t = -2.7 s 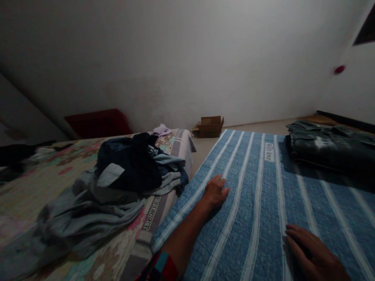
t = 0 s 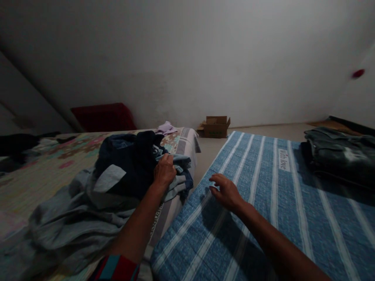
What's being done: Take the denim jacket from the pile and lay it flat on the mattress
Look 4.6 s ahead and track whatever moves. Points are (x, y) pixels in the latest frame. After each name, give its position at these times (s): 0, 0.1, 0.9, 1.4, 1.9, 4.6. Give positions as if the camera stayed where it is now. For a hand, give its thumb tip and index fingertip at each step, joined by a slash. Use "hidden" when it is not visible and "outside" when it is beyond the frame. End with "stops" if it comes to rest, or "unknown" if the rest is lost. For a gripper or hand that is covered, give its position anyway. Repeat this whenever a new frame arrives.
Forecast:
dark blue cargo jeans: (188, 183) (188, 183) (188, 183) (188, 183) (188, 183) (243, 213)
light blue denim garment: (180, 162) (180, 163) (170, 163) (170, 168) (182, 154) (167, 179)
navy garment with pale patch: (129, 168) (129, 168) (129, 168) (108, 171) (92, 179) (100, 179)
left hand: (171, 166)/(176, 160) (171, 165)/(174, 160) (165, 166)/(168, 161) (145, 157)/(141, 158) (135, 168)/(123, 163) unknown
right hand: (212, 188)/(207, 182) (204, 182)/(199, 173) (175, 169)/(175, 170) (186, 163)/(191, 171) (223, 139)/(221, 143) (271, 193)/(262, 193)

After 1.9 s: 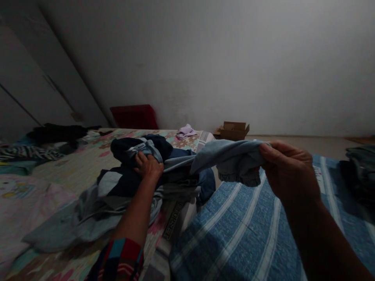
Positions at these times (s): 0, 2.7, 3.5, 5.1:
dark blue cargo jeans: (206, 184) (264, 228) (259, 223) (302, 273)
light blue denim garment: (208, 156) (193, 177) stops
navy garment with pale patch: (129, 168) (205, 157) stops
right hand: (261, 147)/(258, 151) (304, 212)/(291, 210) (284, 198)/(270, 180) unknown

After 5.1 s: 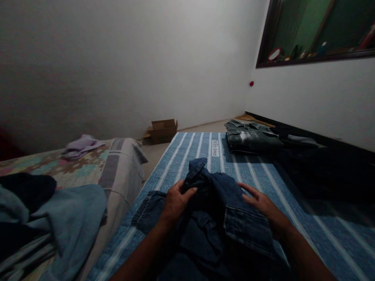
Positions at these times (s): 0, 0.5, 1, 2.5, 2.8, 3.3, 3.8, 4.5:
dark blue cargo jeans: (211, 226) (220, 216) (219, 221) (239, 221) (239, 222) (246, 218) (249, 216) (252, 215)
left hand: (198, 188)/(194, 188) (203, 150)/(200, 150) (199, 167)/(198, 161) (208, 174)/(203, 165) (194, 200)/(196, 184) (180, 149)/(181, 148) (198, 171)/(197, 167) (210, 152)/(208, 148)

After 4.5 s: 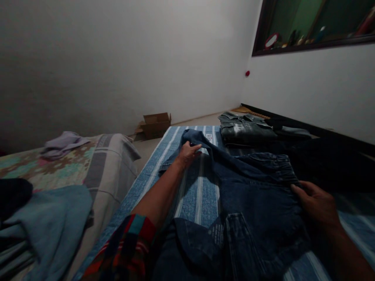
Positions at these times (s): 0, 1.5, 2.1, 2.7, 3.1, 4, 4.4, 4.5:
dark blue cargo jeans: (243, 209) (229, 201) (235, 205) (233, 201) stops
left hand: (200, 147)/(199, 143) (172, 191)/(169, 185) (201, 200)/(202, 190) (197, 191)/(193, 189) (216, 181)/(211, 186) (232, 182)/(225, 181) (223, 181)/(227, 179) (221, 179)/(226, 178)
right hand: (291, 185)/(292, 185) (290, 189)/(293, 186) (314, 196)/(313, 185) (325, 201)/(322, 188) (322, 200)/(321, 189) (254, 245)/(238, 233) (249, 251)/(238, 247) (249, 256)/(239, 251)

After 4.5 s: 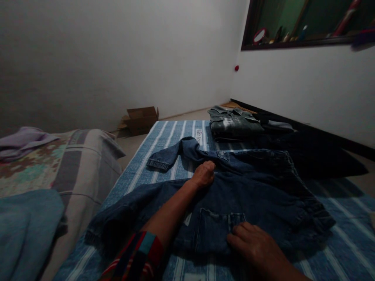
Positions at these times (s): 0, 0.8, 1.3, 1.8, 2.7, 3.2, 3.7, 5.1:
dark blue cargo jeans: (226, 195) (223, 196) (224, 196) (227, 197) (219, 197) (219, 198) (218, 200) (211, 202)
left hand: (212, 175)/(216, 173) (221, 174)/(216, 166) (224, 171)/(222, 154) (233, 169)/(231, 147) (180, 198)/(182, 191) (112, 219)/(101, 229) (109, 221)/(99, 222) (81, 202)/(88, 183)
right hand: (238, 247)/(229, 243) (243, 154)/(245, 153) (255, 144)/(257, 143) (250, 148)/(256, 141) (216, 181)/(215, 180) (187, 255)/(178, 251) (185, 249)/(174, 248) (196, 183)/(200, 185)

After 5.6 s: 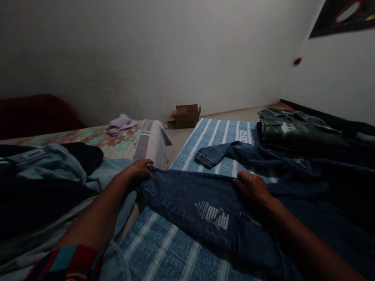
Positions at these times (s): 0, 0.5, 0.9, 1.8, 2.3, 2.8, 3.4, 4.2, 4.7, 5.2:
dark blue cargo jeans: (255, 211) (256, 210) (254, 204) (259, 203) (259, 202) (261, 203) (265, 204) stops
right hand: (236, 181)/(240, 182) (236, 180)/(239, 181) (240, 179)/(246, 180) (252, 174)/(259, 176) (259, 173)/(264, 174) (262, 173)/(265, 176) (264, 177)/(266, 179) stops

